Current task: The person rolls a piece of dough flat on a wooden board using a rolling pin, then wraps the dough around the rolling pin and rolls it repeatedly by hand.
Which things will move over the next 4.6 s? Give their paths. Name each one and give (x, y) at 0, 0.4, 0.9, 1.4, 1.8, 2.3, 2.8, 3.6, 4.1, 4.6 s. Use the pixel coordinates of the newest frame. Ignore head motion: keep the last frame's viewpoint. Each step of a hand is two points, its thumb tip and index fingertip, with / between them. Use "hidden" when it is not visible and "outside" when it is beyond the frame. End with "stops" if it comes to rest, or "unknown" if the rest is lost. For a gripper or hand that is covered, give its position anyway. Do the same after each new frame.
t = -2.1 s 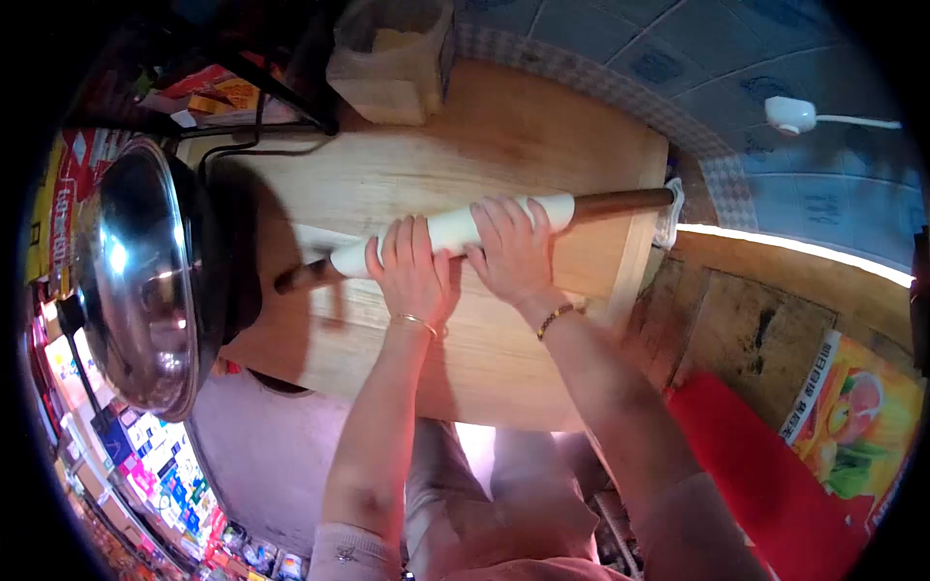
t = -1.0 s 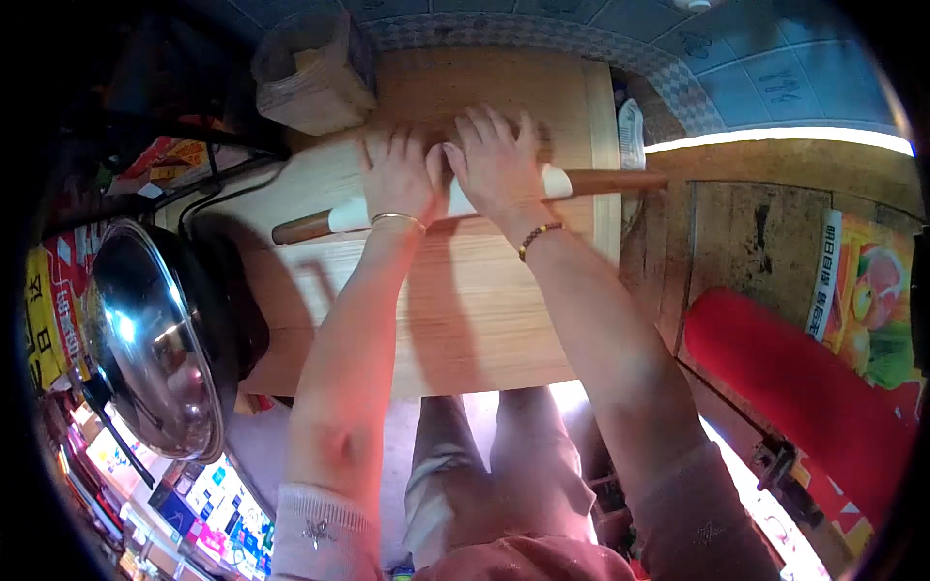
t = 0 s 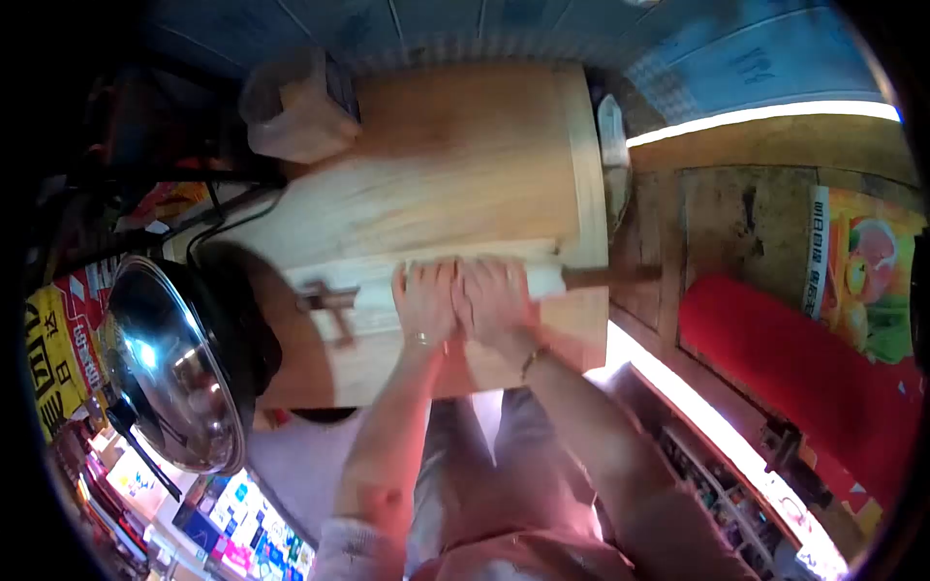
long wooden rolling pin: (472, 288) (466, 213) (487, 363) (479, 255) (473, 196) (490, 300) (495, 307) (454, 304) (478, 308) (464, 297)
sheet of white dough: (459, 289) (457, 214) (480, 362) (471, 254) (465, 198) (479, 300) (484, 306) (476, 259) (456, 289) (442, 268)
left hand: (454, 255)/(445, 234) (432, 211)/(415, 190) (463, 342)/(448, 313) (467, 222)/(459, 195) (451, 180)/(440, 156) (453, 296)/(440, 280) (456, 303)/(434, 272) (412, 251)/(405, 238) (438, 338)/(431, 313) (459, 301)/(433, 270)
right hand: (458, 271)/(463, 250) (482, 217)/(499, 184) (503, 351)/(522, 312) (471, 226)/(478, 199) (465, 190)/(470, 159) (508, 284)/(523, 278) (506, 315)/(518, 277) (563, 348)/(585, 332) (561, 313)/(561, 305) (459, 282)/(444, 256)

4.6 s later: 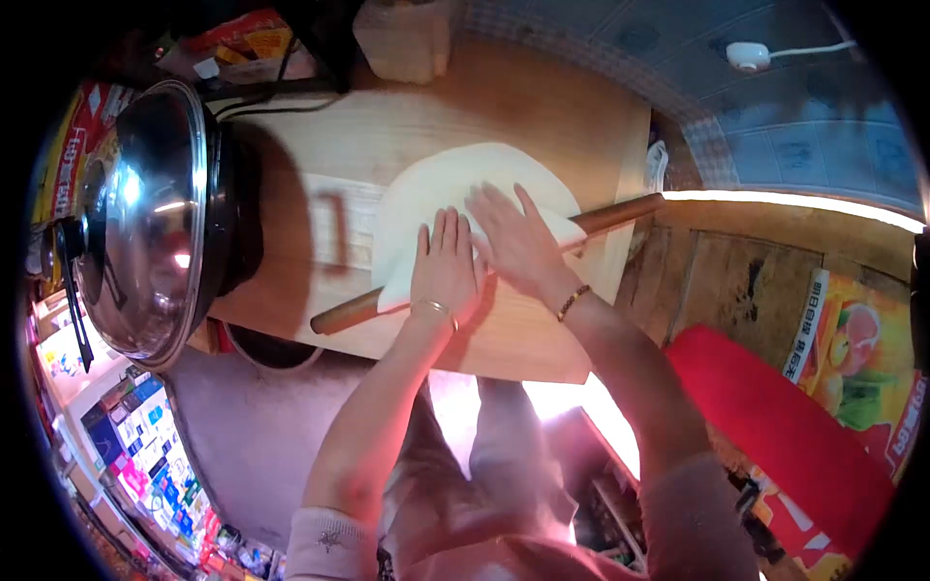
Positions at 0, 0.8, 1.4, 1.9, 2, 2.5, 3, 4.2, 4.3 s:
long wooden rolling pin: (487, 261) (511, 294) (517, 314) (497, 279) (489, 251) (452, 152) (479, 307) (480, 320) (489, 297)
sheet of white dough: (474, 225) (483, 244) (484, 259) (482, 259) (475, 239) (444, 154) (470, 305) (475, 319) (480, 295)
left hand: (480, 264)/(465, 224) (496, 287)/(474, 249) (505, 302)/(479, 265) (476, 234)/(447, 195) (481, 274)/(451, 236) (420, 139)/(408, 141) (462, 304)/(457, 289) (467, 286)/(464, 276) (475, 258)/(473, 246)
right hand: (488, 244)/(481, 214) (493, 285)/(497, 241) (498, 304)/(502, 259) (479, 233)/(481, 190) (495, 267)/(496, 228) (468, 137)/(477, 128) (491, 309)/(509, 292) (493, 317)/(512, 303) (498, 286)/(517, 269)

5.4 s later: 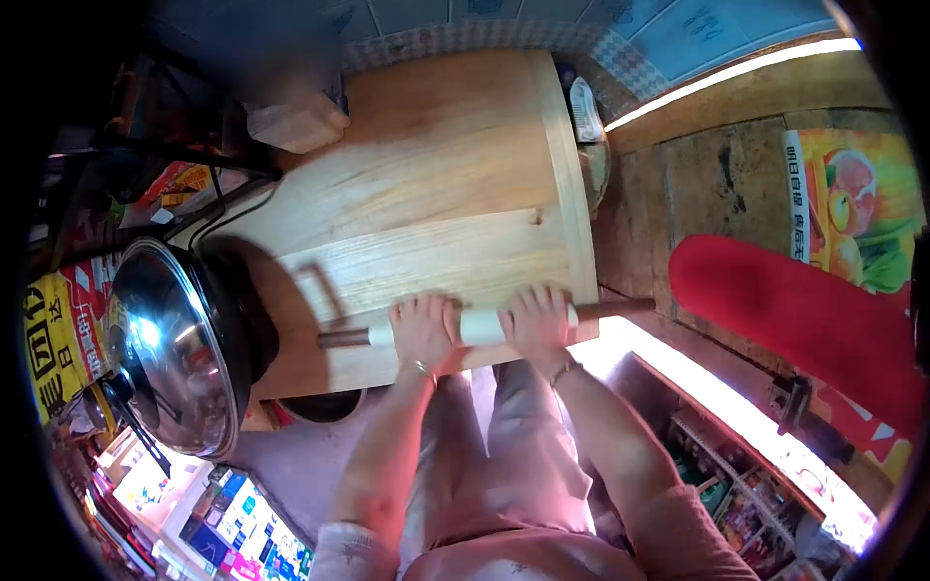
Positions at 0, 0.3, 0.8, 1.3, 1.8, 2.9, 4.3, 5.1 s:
long wooden rolling pin: (484, 325) (482, 278) (474, 164) (435, 296) (430, 273) (403, 282) (462, 268) (476, 281)
sheet of white dough: (474, 325) (473, 277) (472, 163) (444, 239) (440, 242) (440, 242) (437, 232) (444, 243)
left hand: (449, 300)/(444, 291) (469, 288)/(459, 251) (443, 140)/(428, 118) (407, 300)/(397, 269) (413, 296)/(401, 273) (372, 311)/(346, 289) (461, 284)/(429, 257) (465, 299)/(431, 274)
right hand: (500, 300)/(517, 291) (469, 293)/(475, 256) (582, 173)/(595, 168) (549, 321)/(565, 301) (448, 344)/(445, 320) (246, 99)/(245, 104) (454, 273)/(435, 236) (463, 289)/(447, 250)

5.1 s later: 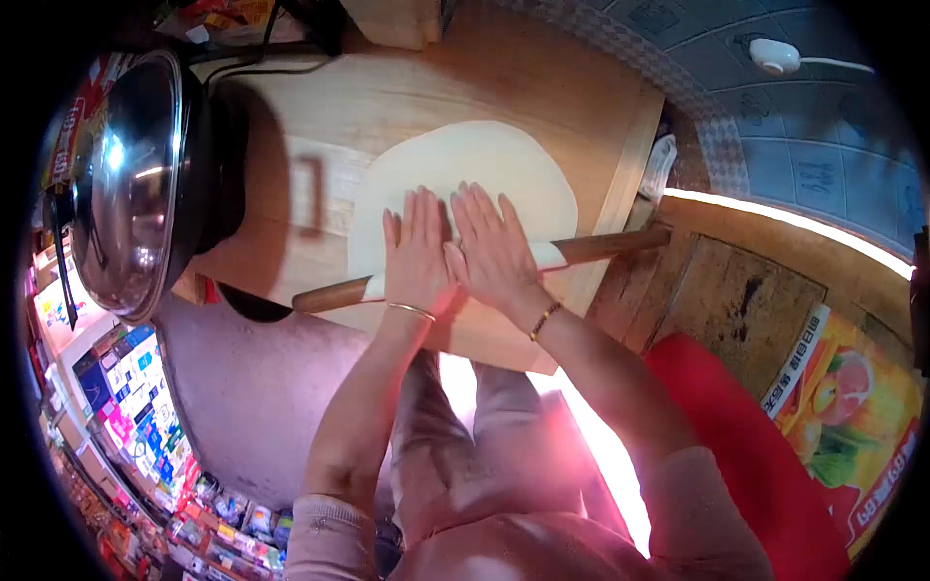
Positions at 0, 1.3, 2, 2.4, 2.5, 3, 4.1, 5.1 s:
long wooden rolling pin: (477, 270) (469, 233) (508, 150) (465, 286) (474, 260) (503, 211) (522, 148) (468, 232)
sheet of white dough: (462, 214) (464, 231) (498, 147) (457, 279) (462, 252) (486, 211) (519, 153) (472, 198)
left hand: (455, 281)/(435, 238) (447, 230)/(444, 191) (491, 149)/(479, 140) (455, 242)/(460, 221) (462, 241)/(466, 214) (459, 188)/(460, 148) (494, 95)/(489, 62) (431, 246)/(440, 214)
right hand: (459, 271)/(465, 225) (468, 242)/(499, 208) (527, 148)/(536, 163) (486, 257)/(509, 240) (474, 250)/(497, 230) (535, 233)/(560, 205) (624, 262)/(644, 258) (537, 282)/(530, 292)

